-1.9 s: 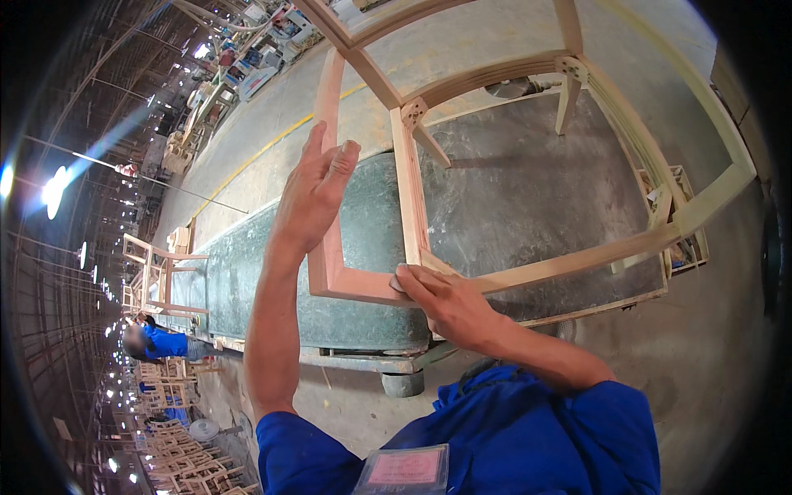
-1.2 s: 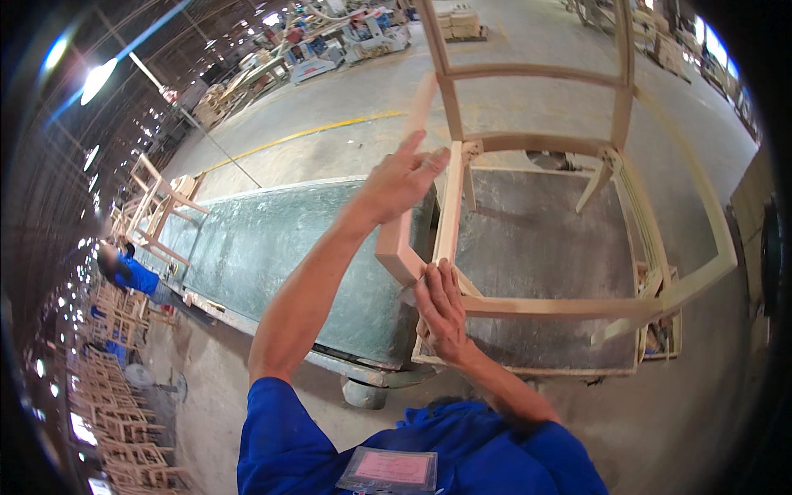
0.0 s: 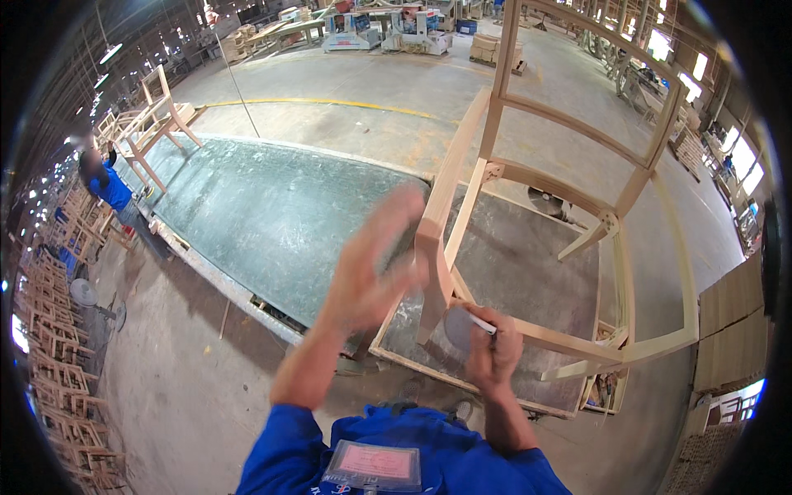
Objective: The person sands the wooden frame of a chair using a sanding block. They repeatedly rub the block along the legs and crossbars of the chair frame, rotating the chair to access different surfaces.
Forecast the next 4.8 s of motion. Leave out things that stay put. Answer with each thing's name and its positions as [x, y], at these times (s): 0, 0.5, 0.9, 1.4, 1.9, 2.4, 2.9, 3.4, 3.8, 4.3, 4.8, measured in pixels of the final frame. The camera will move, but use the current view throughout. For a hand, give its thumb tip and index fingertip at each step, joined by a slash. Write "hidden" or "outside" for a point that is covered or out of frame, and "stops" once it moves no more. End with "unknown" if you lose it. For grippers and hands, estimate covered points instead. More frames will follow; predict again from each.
wooden armchair frame: [551, 223] [551, 223] [551, 224] [550, 220] [550, 220] [542, 224] [553, 227] [553, 225] [576, 222] [601, 222] [595, 212]
grey piece of sandpaper: [463, 325] [432, 244] [438, 226] [478, 270] [647, 336] [656, 307] [635, 326] [666, 252] [663, 237] [655, 212] [671, 323]
left hand: [430, 257]/[428, 200] [432, 260]/[409, 222] [440, 250]/[416, 211] [474, 288]/[462, 237] [641, 342]/[649, 314] [654, 317]/[657, 305] [637, 331]/[644, 318] [667, 256]/[672, 264] [660, 237]/[664, 237] [664, 183]/[660, 174] [669, 324]/[673, 315]
right hand: [457, 325]/[451, 303] [468, 295]/[477, 269] [465, 307]/[469, 285] [441, 321]/[444, 290] [679, 296]/[672, 283] [651, 250]/[642, 227] [670, 246]/[651, 228] [696, 226]/[663, 203] [687, 237]/[674, 210] [672, 302]/[651, 282] [655, 223]/[646, 222]

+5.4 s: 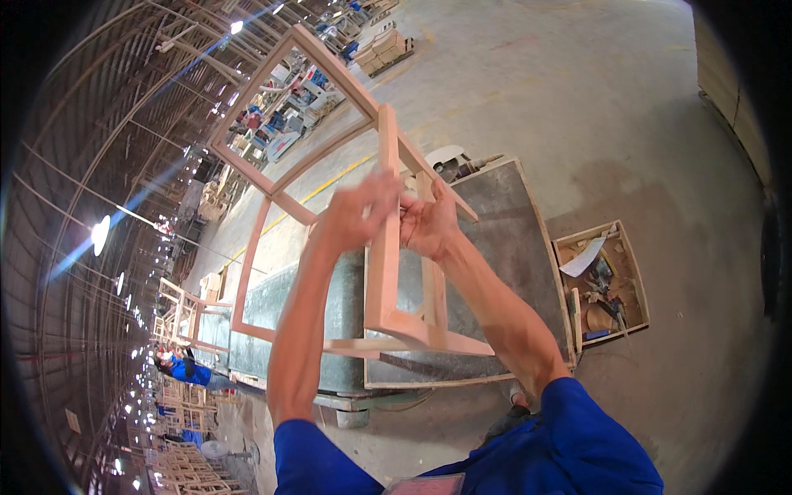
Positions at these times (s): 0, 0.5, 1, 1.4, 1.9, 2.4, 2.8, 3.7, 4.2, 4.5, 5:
wooden armchair frame: [346, 223] [351, 212] [343, 219] [345, 234] [355, 238] [358, 227] [356, 230] [366, 236] stops
grey piece of sandpaper: [394, 196] [393, 133] [370, 311] [360, 282] [356, 174] [399, 291] [403, 301] [570, 311] [587, 343] [610, 352] [614, 318]
left hand: [388, 209]/[398, 194] [389, 136]/[398, 136] [364, 334]/[376, 304] [352, 280]/[368, 254] [333, 169]/[359, 170] [325, 283]/[333, 243] [332, 283]/[329, 247] [474, 392]/[481, 390] [552, 410]/[550, 414] [551, 403]/[545, 407] [535, 406]/[530, 411]
right hand: [437, 175]/[375, 194] [446, 179]/[376, 197] [405, 165]/[383, 184] [391, 173]/[385, 174] [387, 196]/[382, 162] [390, 271]/[385, 277] [400, 265]/[393, 276] [579, 311]/[578, 305] [591, 340]/[590, 338] [614, 345]/[613, 344] [617, 321]/[619, 319]

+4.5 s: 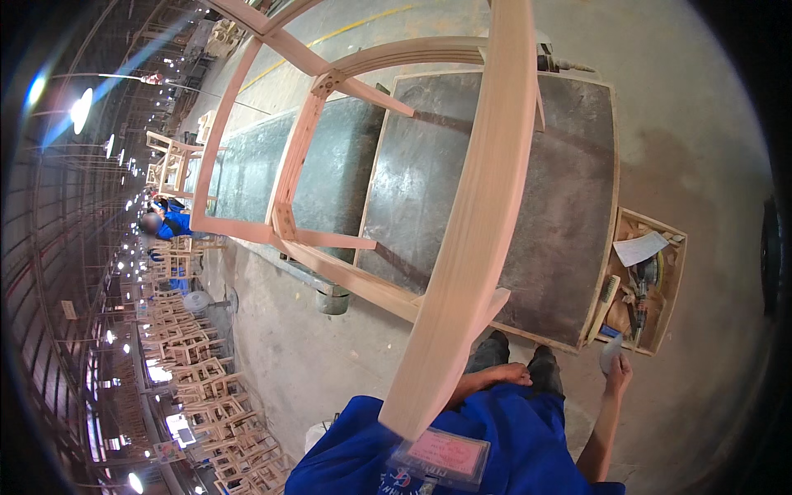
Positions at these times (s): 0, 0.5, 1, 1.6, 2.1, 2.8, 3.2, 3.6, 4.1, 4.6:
wooden armchair frame: [384, 124] [384, 124] [384, 124] [384, 124] [384, 124] [371, 109] [379, 91] [380, 91] [391, 84] [380, 104]
grey piece of sandpaper: [610, 355] [630, 325] hidden hidden hidden hidden hidden hidden hidden hidden
wooden brush-like sanding block: [604, 307] [604, 307] [610, 307] [633, 320] outside [450, 250] [456, 327] [439, 382] [500, 160] [346, 309]
left hand: [540, 387]/[532, 384] [521, 375]/[514, 375] [533, 383]/[535, 381] [571, 384]/[580, 352] [381, 484]/outside [428, 260]/[475, 175] [411, 310]/[458, 253] [398, 320]/[470, 321] [471, 182]/[554, 133] [420, 265]/[509, 263]
right hand: [617, 353]/[615, 348] [632, 332]/[634, 329] [595, 295]/[606, 301] [641, 302]/[629, 282] [613, 274]/[568, 149] [526, 9]/[468, 15] [534, 8]/[477, 13] [543, 6]/[483, 14] [558, 6]/[504, 10] outside/[481, 15]

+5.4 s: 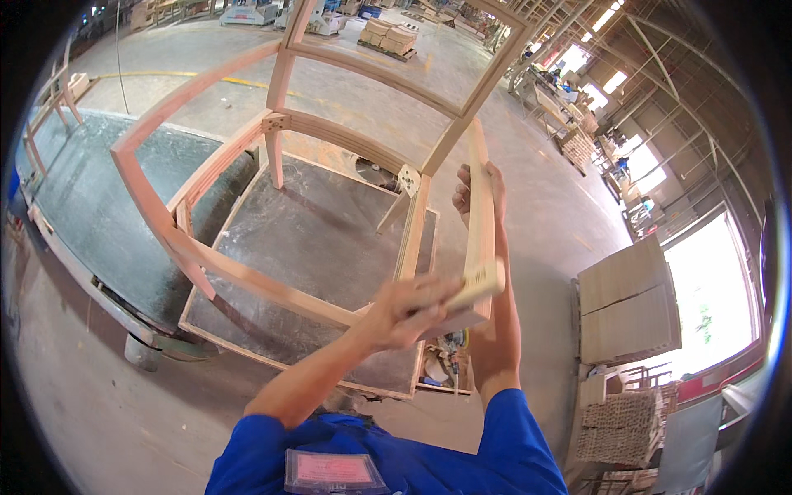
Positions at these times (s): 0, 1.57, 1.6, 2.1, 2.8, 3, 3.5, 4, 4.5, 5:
wooden armchair frame: [334, 173] [320, 186] [317, 185] [317, 185] [317, 195] [323, 195] [313, 199] [348, 169] [361, 209] [378, 213]
wooden brush-like sanding block: [465, 291] [484, 219] [481, 233] [479, 253] [440, 305] [405, 308] [397, 303] [390, 339] [391, 305] [397, 349]
left hand: [447, 297]/[463, 264] [464, 229]/[475, 203] [461, 250]/[475, 224] [461, 262]/[473, 228] [428, 344]/[435, 294] [416, 341]/[420, 302] [407, 335]/[403, 298] [382, 356]/[384, 346] [388, 325]/[391, 321] [393, 344]/[395, 337]
right hand: [490, 158]/[466, 163] [489, 155]/[460, 159] [490, 158]/[462, 162] [492, 159]/[463, 161] [487, 154]/[461, 153] [492, 153]/[463, 153] [486, 151]/[458, 152] [464, 152]/[438, 152] [452, 165]/[436, 184] [456, 167]/[440, 187]

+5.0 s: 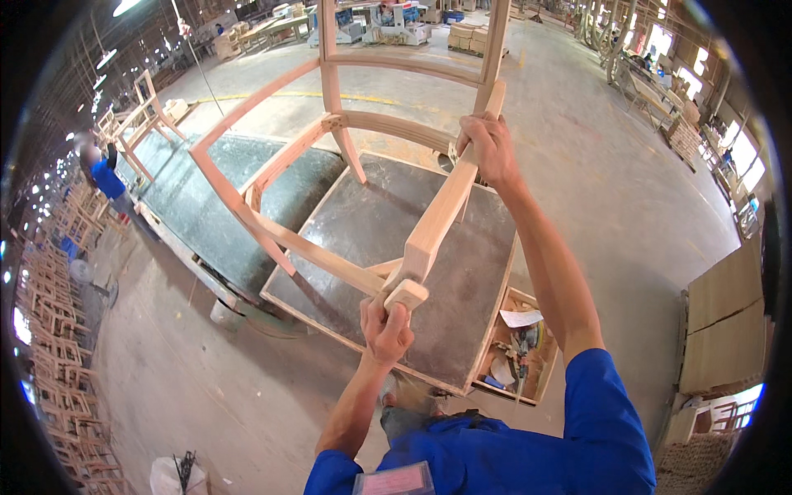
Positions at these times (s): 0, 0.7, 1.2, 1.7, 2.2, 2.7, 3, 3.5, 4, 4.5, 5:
wooden armchair frame: [377, 161] [389, 156] [383, 163] [382, 157] [378, 159] [387, 144] [385, 150] [381, 148] [390, 141] [388, 142] [377, 161]
wooden brush-like sanding block: [402, 299] [414, 265] [411, 301] [403, 286] [403, 262] [427, 250] [459, 185] [464, 174] [457, 182] [453, 194] [307, 416]
left hand: [401, 295]/[399, 285] [384, 313]/[417, 276] [383, 336]/[415, 299] [377, 330]/[409, 292] [375, 320]/[419, 275] [389, 301]/[434, 258] [417, 220]/[462, 193] [424, 198]/[462, 182] [419, 213]/[458, 194] [417, 223]/[457, 202] [324, 440]/[317, 415]
right hand: [467, 119]/[465, 145] [454, 116]/[449, 136] [444, 117]/[436, 141] [441, 118]/[434, 142] [445, 119]/[433, 139] [454, 109]/[447, 130] [468, 96]/[450, 103] [468, 102]/[450, 106] [474, 101]/[454, 108] [474, 104]/[458, 115] [467, 109]/[464, 109]

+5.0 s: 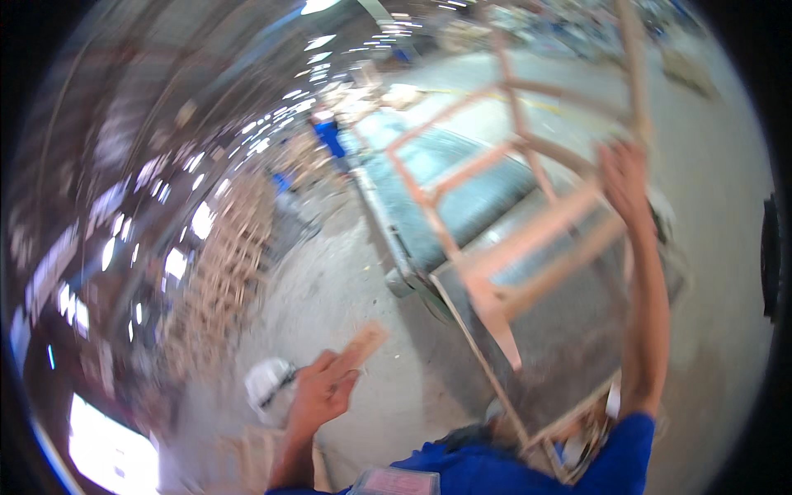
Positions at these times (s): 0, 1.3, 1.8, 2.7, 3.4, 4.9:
wooden armchair frame: [532, 186] [476, 166] [529, 167] [528, 161] [520, 160] [446, 140]
wooden brush-like sanding block: [359, 348] [382, 216] [412, 150] [415, 154] [415, 158] [437, 157]
left hand: [358, 369]/[363, 350] [377, 236]/[372, 216] [406, 154]/[418, 142] [406, 159]/[420, 148] [409, 158]/[423, 150] [439, 156]/[440, 140]
right hand: [607, 144]/[612, 143] [522, 257]/[540, 244] [438, 231]/[455, 209] [442, 232]/[455, 208] [444, 235]/[461, 217] [411, 177]/[450, 166]

